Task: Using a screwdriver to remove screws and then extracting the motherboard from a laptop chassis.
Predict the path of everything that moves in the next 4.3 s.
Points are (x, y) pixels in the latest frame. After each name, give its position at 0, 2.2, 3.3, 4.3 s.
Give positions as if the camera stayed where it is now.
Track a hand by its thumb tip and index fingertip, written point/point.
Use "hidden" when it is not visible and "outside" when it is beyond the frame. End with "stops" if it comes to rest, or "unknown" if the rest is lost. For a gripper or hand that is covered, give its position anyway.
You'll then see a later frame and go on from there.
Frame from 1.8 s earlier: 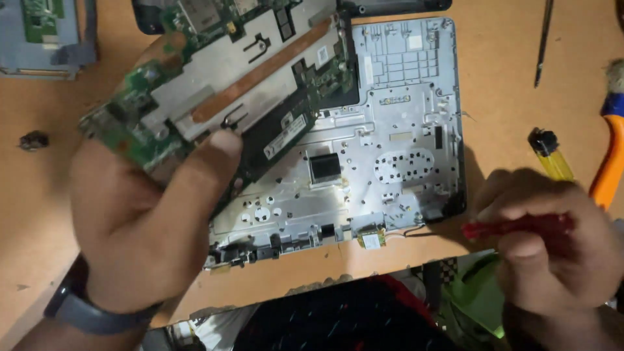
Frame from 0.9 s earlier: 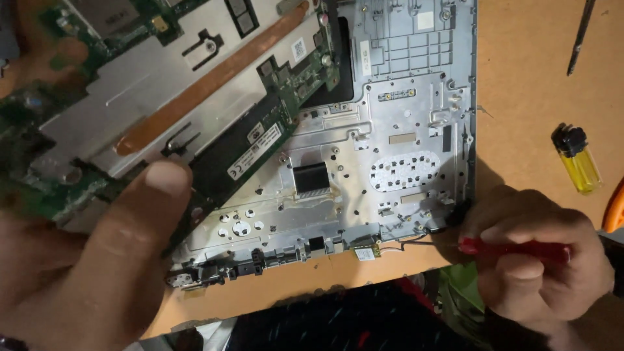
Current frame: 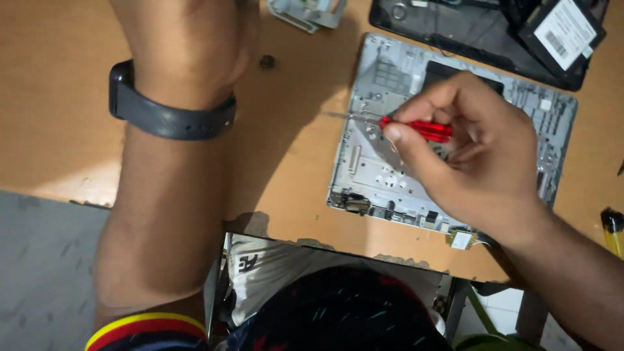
green motherboard with copper heat pipe: hidden outside (508, 41) (523, 49)
small red-handled screwdriver: (398, 125) (595, 126) (542, 112) (545, 122)
left hand: (238, 48)/(215, 3) outside (462, 76)/(495, 48) (475, 107)/(504, 18)
right hand: (389, 129)/(404, 124) (604, 134)/(605, 115) (540, 124)/(564, 106) (520, 144)/(553, 120)

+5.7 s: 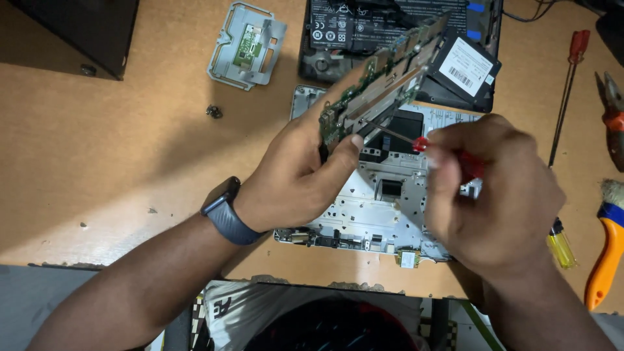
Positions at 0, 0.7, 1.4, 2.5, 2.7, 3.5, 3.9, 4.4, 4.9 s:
green motherboard with copper heat pipe: (382, 90) (381, 87) (381, 87) (374, 89) (368, 84) (364, 89) (364, 88) (376, 113) (386, 121)
small red-handled screwdriver: (427, 146) (426, 138) (425, 137) (424, 131) (429, 129) (435, 127) (434, 125) (441, 128) (444, 129)
left hand: (361, 135)/(368, 62) (359, 130)/(365, 58) (357, 128)/(365, 57) (348, 120)/(351, 31) (345, 117)/(336, 21) (344, 122)/(342, 29) (338, 120)/(348, 52) (359, 115)/(371, 94) (364, 116)/(374, 110)
right hand: (437, 146)/(435, 144) (440, 143)/(451, 131) (444, 138)/(446, 129) (430, 134)/(444, 129) (433, 131)/(450, 126) (440, 129)/(459, 126) (443, 127)/(458, 125) (450, 129)/(466, 127) (459, 125)/(472, 129)

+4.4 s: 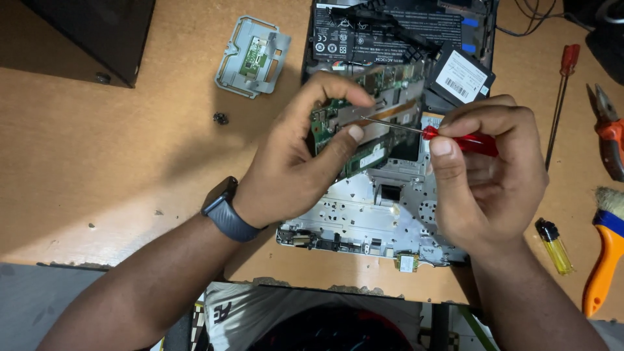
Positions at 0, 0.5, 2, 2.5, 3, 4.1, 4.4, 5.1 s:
green motherboard with copper heat pipe: (371, 119) (380, 126) (440, 88) (426, 94) (428, 97) (369, 132) (366, 127) (359, 126)
small red-handled screwdriver: (432, 134) (435, 135) hidden hidden (531, 91) (523, 124) (576, 112) (442, 152)
left hand: (354, 121)/(365, 102) (359, 122)/(368, 116) (208, 86)/(226, 98) (202, 112)/(217, 123) (299, 77)/(312, 61) (338, 140)/(355, 126) (336, 138)/(351, 124) (331, 130)/(348, 116)
right hand: (440, 134)/(455, 133) (448, 131)/(460, 135) (511, 73)/(511, 76) (491, 76)/(489, 82) (505, 81)/(505, 81) (555, 125)/(532, 112) (550, 105)/(536, 104) (401, 151)/(428, 96)

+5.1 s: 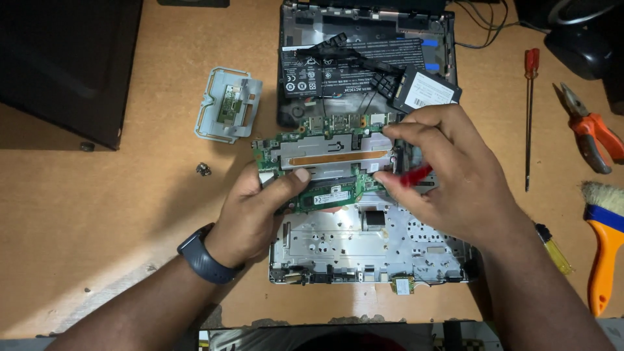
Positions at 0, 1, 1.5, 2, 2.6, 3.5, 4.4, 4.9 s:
green motherboard with copper heat pipe: (331, 162) (335, 165) (335, 167) (335, 166) (334, 161) (329, 158) (309, 166) (304, 166)
small red-handled screwdriver: (413, 177) (427, 196) (426, 195) (424, 194) (429, 168) (374, 184) (328, 171) (328, 175)
left hand: (303, 171)/(320, 153) (305, 174)/(323, 155) (305, 176)/(321, 161) (310, 181)/(325, 159) (311, 174)/(327, 158) (297, 170)/(318, 148) (283, 169)/(299, 111) (279, 169)/(296, 109)
right hand: (376, 179)/(391, 127) (383, 184)/(393, 129) (379, 184)/(391, 133) (378, 185)/(388, 135) (404, 187)/(399, 129) (392, 194)/(392, 174) (335, 180)/(349, 162) (337, 187)/(348, 172)

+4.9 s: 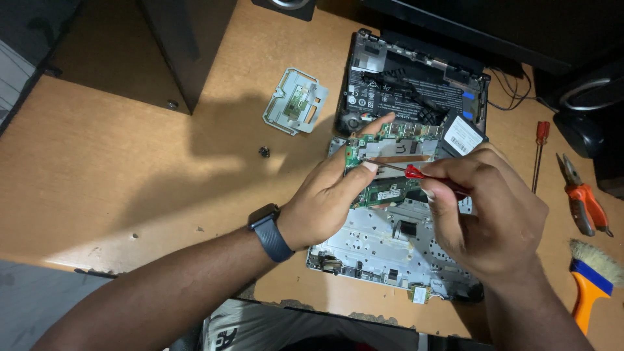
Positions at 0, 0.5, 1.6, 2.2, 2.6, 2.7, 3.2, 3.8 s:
small red-handled screwdriver: (416, 173) (416, 173) (406, 176) (416, 177) (412, 175) (414, 171) (411, 160) (409, 160)
left hand: (373, 160)/(391, 116) (371, 161)/(391, 116) (378, 170)/(386, 114) (375, 171)/(384, 109) (374, 168)/(382, 108) (376, 169)/(385, 109) (371, 166)/(376, 106) (368, 165)/(373, 105)
right hand: (426, 183)/(433, 174) (427, 183)/(433, 178) (406, 188)/(412, 178) (422, 184)/(426, 178) (419, 176)/(418, 167) (408, 179)/(419, 155) (416, 160)/(423, 160) (416, 163)/(415, 142)

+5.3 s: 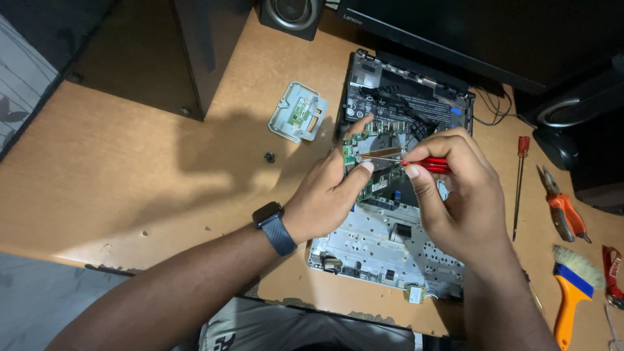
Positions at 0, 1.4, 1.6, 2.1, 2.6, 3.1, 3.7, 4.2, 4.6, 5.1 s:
green motherboard with copper heat pipe: (375, 158) (375, 141) (377, 139) (377, 137) (370, 139) (361, 135) (296, 112) (258, 93) (280, 96) (364, 132)
small red-handled screwdriver: (408, 163) (515, 169) (544, 174) (453, 256) (442, 262) (449, 260) (436, 252) (309, 174) (299, 155) (470, 191)
left hand: (366, 162)/(370, 114) (364, 147)/(362, 102) (363, 147)/(364, 102) (361, 148)/(365, 109) (360, 145)/(354, 104) (351, 141)/(349, 109) (272, 121)/(283, 77) (230, 92)/(235, 54) (254, 102)/(260, 64) (337, 130)/(343, 104)
right hand: (411, 164)/(408, 157) (525, 167)/(531, 165) (578, 167)/(559, 167) (443, 261)/(433, 238) (431, 266)/(422, 251) (428, 268)/(418, 249) (410, 246)/(408, 240) (314, 174)/(305, 173) (303, 160)/(284, 147) (434, 157)/(440, 145)

